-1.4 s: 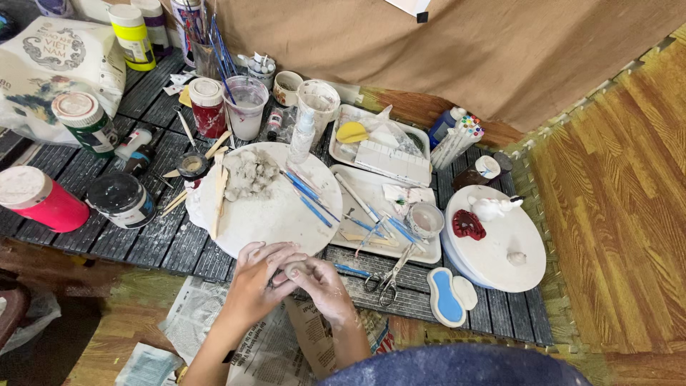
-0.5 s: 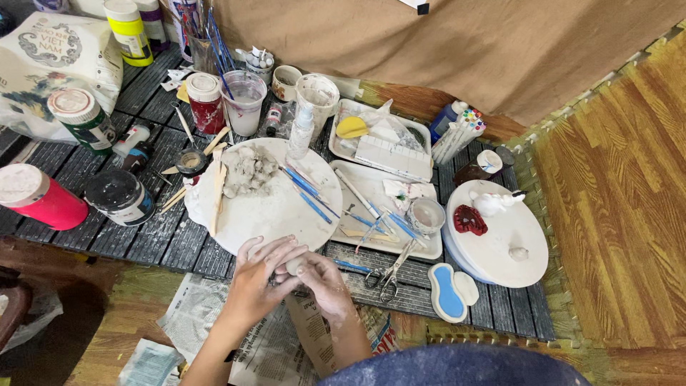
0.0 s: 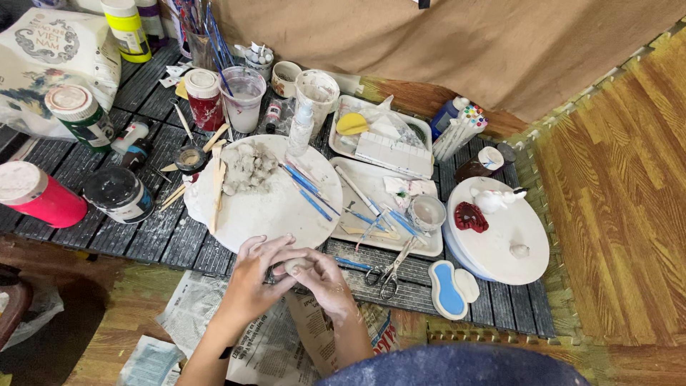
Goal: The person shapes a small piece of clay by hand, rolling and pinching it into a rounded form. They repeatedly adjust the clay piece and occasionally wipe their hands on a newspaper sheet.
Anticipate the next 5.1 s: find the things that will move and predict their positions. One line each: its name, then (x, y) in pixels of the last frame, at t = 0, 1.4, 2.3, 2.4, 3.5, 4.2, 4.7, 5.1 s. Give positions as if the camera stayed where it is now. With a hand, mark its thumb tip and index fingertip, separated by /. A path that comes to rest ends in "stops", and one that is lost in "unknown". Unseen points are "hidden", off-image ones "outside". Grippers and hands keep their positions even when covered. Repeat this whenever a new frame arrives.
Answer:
left hand: (298, 278)/(288, 237) (298, 270)/(266, 231) (297, 272)/(286, 249) (297, 273)/(287, 250) (293, 273)/(283, 255) (293, 271)/(295, 247) (298, 266)/(293, 246) (292, 269)/(278, 240)
right hand: (291, 270)/(282, 258) (300, 261)/(292, 244) (292, 268)/(292, 255) (295, 267)/(292, 253) (301, 266)/(303, 251) (299, 265)/(303, 244) (304, 258)/(302, 245) (305, 262)/(301, 246)

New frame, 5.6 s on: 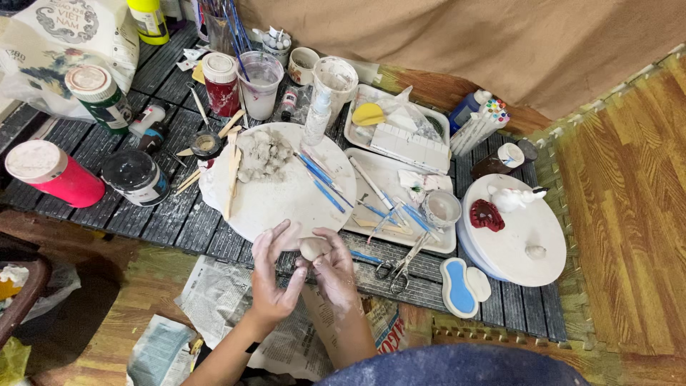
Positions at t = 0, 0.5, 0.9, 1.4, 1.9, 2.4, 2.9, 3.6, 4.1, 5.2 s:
small rounded gray clay piece: (313, 249) (309, 251) (314, 248) (308, 253) (312, 251) (311, 252) (319, 250) (323, 249) (313, 245) (297, 232)
left hand: (302, 264)/(273, 230) (308, 259)/(299, 247) (311, 268)/(287, 239) (300, 261)/(299, 244) (303, 264)/(284, 233) (304, 262)/(301, 247) (306, 268)/(298, 240) (308, 275)/(311, 245) (308, 258)/(299, 236) (288, 247)/(282, 221)
right hand: (315, 257)/(314, 237) (310, 260)/(314, 238) (317, 252)/(321, 238) (307, 264)/(314, 245) (317, 255)/(320, 240) (315, 260)/(318, 240) (319, 259)/(331, 240) (322, 255)/(332, 239) (314, 254)/(316, 232) (295, 240)/(303, 224)

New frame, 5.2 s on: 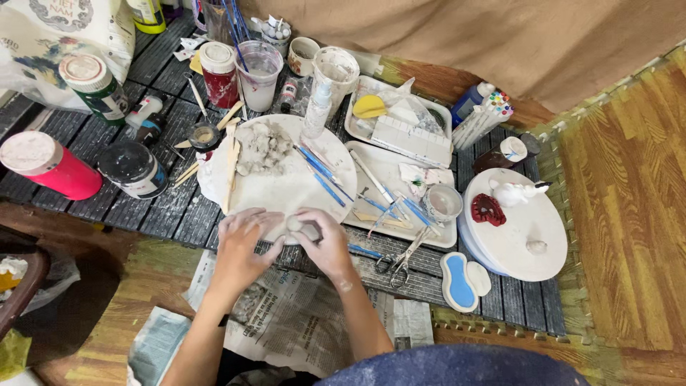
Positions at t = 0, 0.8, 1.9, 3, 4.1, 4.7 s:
left hand: (285, 240)/(279, 214) (293, 234)/(270, 195) (280, 235)/(270, 203) (293, 251)/(287, 219) (294, 234)/(278, 203) (294, 243)/(283, 215)
right hand: (292, 232)/(300, 216) (301, 230)/(289, 216) (292, 235)/(295, 213) (313, 221)/(302, 204) stops

